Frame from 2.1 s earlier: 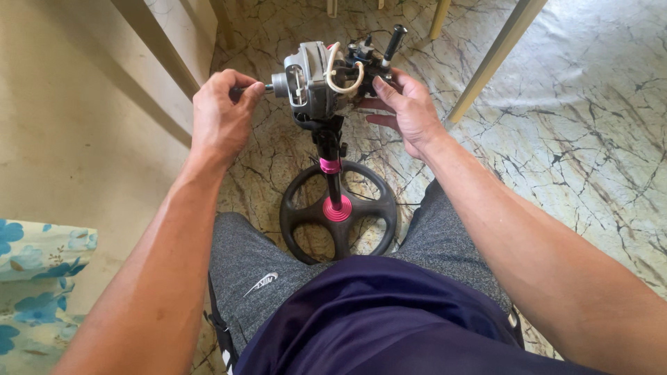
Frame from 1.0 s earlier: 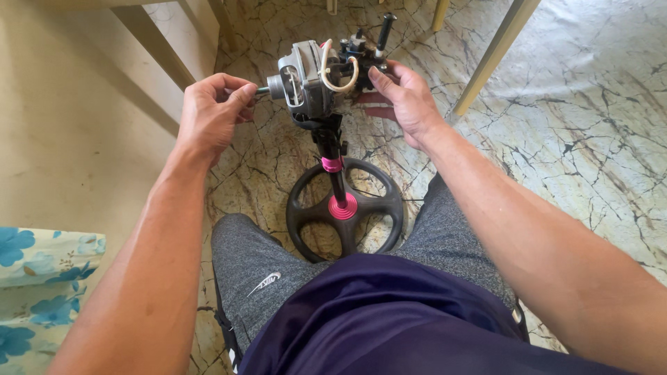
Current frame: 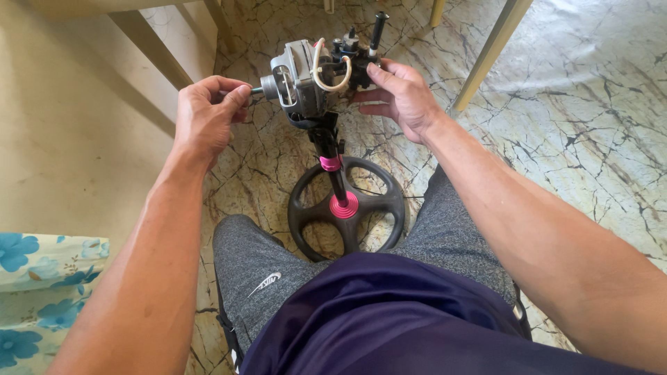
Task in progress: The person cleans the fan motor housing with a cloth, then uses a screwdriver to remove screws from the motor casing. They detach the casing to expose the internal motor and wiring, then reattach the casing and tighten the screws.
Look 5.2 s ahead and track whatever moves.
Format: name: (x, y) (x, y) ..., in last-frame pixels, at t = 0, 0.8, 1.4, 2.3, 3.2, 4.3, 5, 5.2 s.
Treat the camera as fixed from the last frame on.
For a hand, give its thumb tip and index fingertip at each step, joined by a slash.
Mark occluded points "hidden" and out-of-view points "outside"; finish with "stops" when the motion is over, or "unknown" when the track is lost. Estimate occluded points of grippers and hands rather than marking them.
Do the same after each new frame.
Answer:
stand fan with exposed motor and black base: (325, 140) (321, 136) (313, 127) (307, 118) (311, 123) (322, 137) stops
left hand: (248, 89)/(247, 92) (242, 85)/(244, 90) (230, 70)/(233, 75) (220, 57)/(223, 63) (225, 61)/(229, 65) (243, 78)/(248, 82) (242, 77)/(245, 87) (242, 72)/(249, 94)
right hand: (371, 66)/(358, 67) (361, 49)/(351, 60) (349, 33)/(343, 51) (342, 20)/(330, 39) (359, 31)/(336, 41) (384, 51)/(361, 32) (369, 62)/(362, 46) (368, 59)/(364, 47)

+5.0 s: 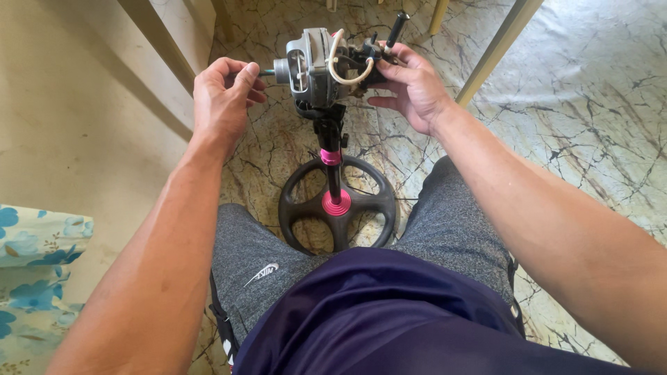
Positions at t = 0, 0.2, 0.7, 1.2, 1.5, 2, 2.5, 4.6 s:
stand fan with exposed motor and black base: (328, 132) (328, 132) (327, 133) (329, 135) (328, 134) (328, 136) (329, 133) (289, 101)
left hand: (255, 65)/(255, 75) (254, 60)/(259, 83) (253, 59)/(257, 84) (252, 64)/(253, 75) (248, 61)/(248, 74) (250, 60)/(250, 74) (250, 55)/(251, 74) (261, 12)/(259, 15)
right hand: (380, 63)/(374, 48) (380, 60)/(376, 49) (395, 65)/(372, 48) (392, 79)/(386, 58) (392, 77)/(386, 60) (399, 74)/(399, 69) (389, 70)/(386, 58) outside/(309, 12)

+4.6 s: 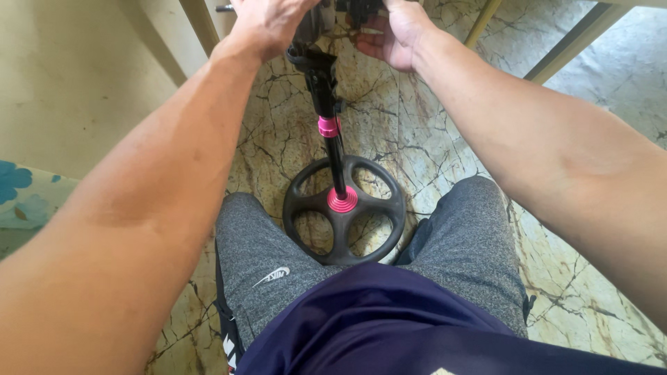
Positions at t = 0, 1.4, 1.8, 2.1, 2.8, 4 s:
stand fan with exposed motor and black base: (322, 94) (225, 137) (215, 129) (227, 120) (237, 116) (246, 130)
left hand: outside/(307, 0) (174, 71)/(117, 50) (181, 69)/(116, 27) (210, 55)/(149, 14) (219, 59)/(167, 27) (249, 97)/(220, 33)
right hand: outside/(359, 5) outside/(183, 25) (213, 12)/(199, 37) (241, 8)/(224, 37) (303, 8)/(253, 50) outside

